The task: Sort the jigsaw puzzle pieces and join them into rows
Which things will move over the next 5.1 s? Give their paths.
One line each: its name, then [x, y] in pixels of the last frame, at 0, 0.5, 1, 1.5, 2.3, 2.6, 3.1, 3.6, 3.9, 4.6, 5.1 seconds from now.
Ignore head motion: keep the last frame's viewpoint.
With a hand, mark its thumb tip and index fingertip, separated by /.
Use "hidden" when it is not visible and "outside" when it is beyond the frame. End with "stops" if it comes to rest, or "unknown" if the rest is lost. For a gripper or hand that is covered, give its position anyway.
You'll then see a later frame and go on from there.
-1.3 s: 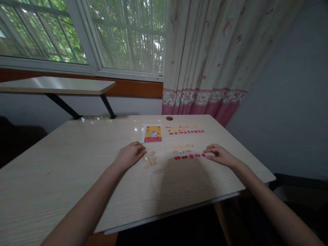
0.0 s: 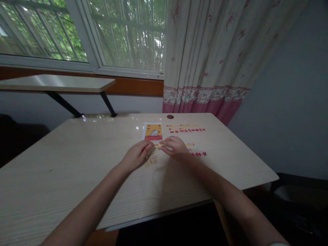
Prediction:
yellow puzzle piece: [158, 146] [169, 139] [177, 135] [195, 146] [196, 149] stops
white puzzle piece with black marks: hidden hidden hidden [147, 156] [152, 151] [156, 152] [156, 150] [157, 150] [156, 150] [155, 147] [157, 148]
left hand: [150, 146]/[153, 149] [143, 146]/[143, 147] [144, 149]/[143, 151] [145, 154]/[143, 153] [149, 151]/[148, 152] [153, 151]/[153, 153] [155, 150]/[154, 153] [156, 149]/[154, 152] [155, 149]/[153, 153] [153, 147]/[153, 148] [155, 149]/[154, 151]
right hand: [162, 147]/[160, 144] [172, 140]/[171, 136] [178, 137]/[176, 133] [197, 148]/[196, 146] [197, 146]/[195, 145] [174, 146]/[172, 146] [157, 154]/[155, 150] [157, 154]/[158, 151] [159, 155]/[160, 155] [159, 158]/[163, 157] [158, 152]/[160, 147]

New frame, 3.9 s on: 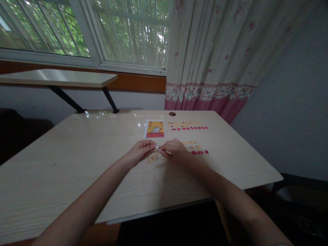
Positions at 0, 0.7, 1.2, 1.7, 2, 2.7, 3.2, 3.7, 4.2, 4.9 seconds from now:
white puzzle piece with black marks: [157, 147] [157, 144] [159, 145] [173, 136] [176, 132] [198, 137] [200, 141] stops
white and yellow puzzle piece: hidden hidden [162, 155] [162, 155] [162, 155] [162, 155] [162, 155] [163, 155] [160, 148] [178, 132]
left hand: [157, 146]/[154, 150] [155, 144]/[154, 145] [156, 146]/[156, 148] [156, 149]/[157, 150] [160, 155]/[162, 152] [160, 155]/[161, 153] [161, 156]/[162, 154] [161, 156]/[162, 154] [157, 151]/[156, 148] [146, 145]/[148, 145]
right hand: [160, 152]/[162, 152] [160, 155]/[165, 154] [160, 149]/[161, 144] [174, 139]/[172, 134] [178, 136]/[176, 130] [201, 138]/[200, 135] [202, 143]/[200, 141] [197, 141]/[195, 138] [162, 151]/[161, 147] [179, 135]/[178, 131]

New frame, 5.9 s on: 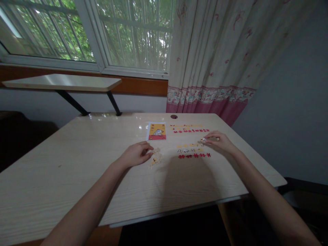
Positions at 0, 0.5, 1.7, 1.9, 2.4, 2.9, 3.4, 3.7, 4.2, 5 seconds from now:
white and yellow puzzle piece: [202, 140] [207, 148] stops
white puzzle piece with black lines: hidden hidden hidden [153, 151] [154, 145] [160, 149] [162, 150] [171, 141] [178, 136] [203, 138]
left hand: [151, 154]/[153, 150] [149, 154]/[152, 149] [150, 153]/[152, 151] [150, 152]/[152, 151] [150, 145]/[151, 146] [158, 148]/[157, 151] [160, 150]/[159, 153] [151, 147]/[153, 146] [153, 153]/[158, 150] [152, 152]/[154, 150]
right hand: [205, 141]/[204, 139] [209, 151]/[208, 148] [209, 150]/[208, 148] [210, 150]/[208, 148] [196, 145]/[194, 144] [162, 152]/[162, 146] [165, 154]/[163, 149] [174, 145]/[173, 139] [181, 140]/[179, 134] [205, 139]/[203, 136]

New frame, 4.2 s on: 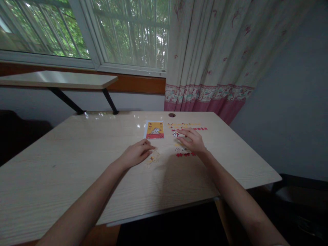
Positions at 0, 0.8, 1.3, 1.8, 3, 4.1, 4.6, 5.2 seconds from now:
white puzzle piece with black lines: [175, 135] [201, 136] [205, 142] stops
yellow puzzle piece with a dark spot: hidden hidden hidden hidden [153, 147] [175, 134] [177, 135] [207, 138]
left hand: [150, 152]/[155, 149] [149, 151]/[152, 148] [150, 151]/[152, 149] [148, 150]/[152, 149] [151, 146]/[151, 150] [147, 147]/[148, 148] [149, 152]/[150, 150] [149, 151]/[152, 150]
right hand: [179, 138]/[177, 132] [203, 137]/[201, 134] [207, 143]/[205, 141] [208, 144]/[205, 141] [158, 150]/[155, 143] [179, 137]/[177, 131] [180, 138]/[178, 133] [209, 140]/[207, 137]

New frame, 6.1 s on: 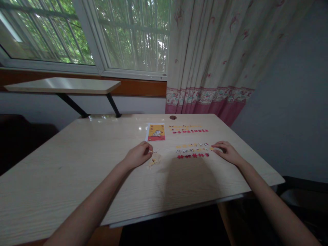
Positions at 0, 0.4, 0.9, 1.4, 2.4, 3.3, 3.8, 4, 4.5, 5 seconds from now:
yellow and white puzzle piece: [152, 152] [152, 152] [159, 148] [160, 149] [174, 140] [187, 132] [211, 142] stops
left hand: [151, 153]/[151, 152] [152, 153]/[153, 154] [158, 148]/[157, 148] [159, 150]/[159, 150] [155, 152]/[157, 152] [153, 155]/[155, 153] [154, 153]/[155, 154] [154, 153]/[154, 154] [152, 146]/[152, 149] [155, 149]/[154, 154]
right hand: [214, 151]/[212, 147] [205, 148]/[202, 145] [164, 150]/[163, 145] [164, 152]/[164, 149] [176, 143]/[175, 140] [190, 136]/[187, 132] [214, 143]/[213, 142] [214, 144]/[212, 142] [213, 142]/[211, 140] [165, 152]/[163, 146]

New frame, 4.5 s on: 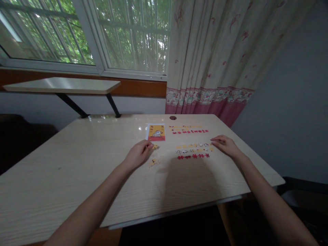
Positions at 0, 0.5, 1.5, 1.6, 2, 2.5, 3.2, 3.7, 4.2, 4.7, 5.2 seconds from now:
yellow puzzle piece with brown marks: [155, 147] [158, 151] [161, 155] [161, 155] [162, 155] [169, 144] [173, 140] [200, 137] [217, 148] [217, 149] hidden
left hand: [153, 146]/[152, 149] [155, 149]/[154, 154] [160, 154]/[158, 159] [160, 154]/[159, 159] [160, 153]/[158, 159] [155, 150]/[155, 152] [151, 151]/[153, 152] [152, 153]/[153, 153] [152, 152]/[152, 155] [152, 153]/[152, 156] [152, 155]/[153, 156]
right hand: [213, 142]/[211, 141] [165, 153]/[163, 146] [164, 157]/[163, 154] [164, 157]/[163, 154] [164, 157]/[163, 154] [172, 146]/[171, 143] [176, 143]/[174, 139] [204, 137]/[203, 135] [221, 149]/[219, 148] [221, 150]/[218, 148] [211, 143]/[210, 142]

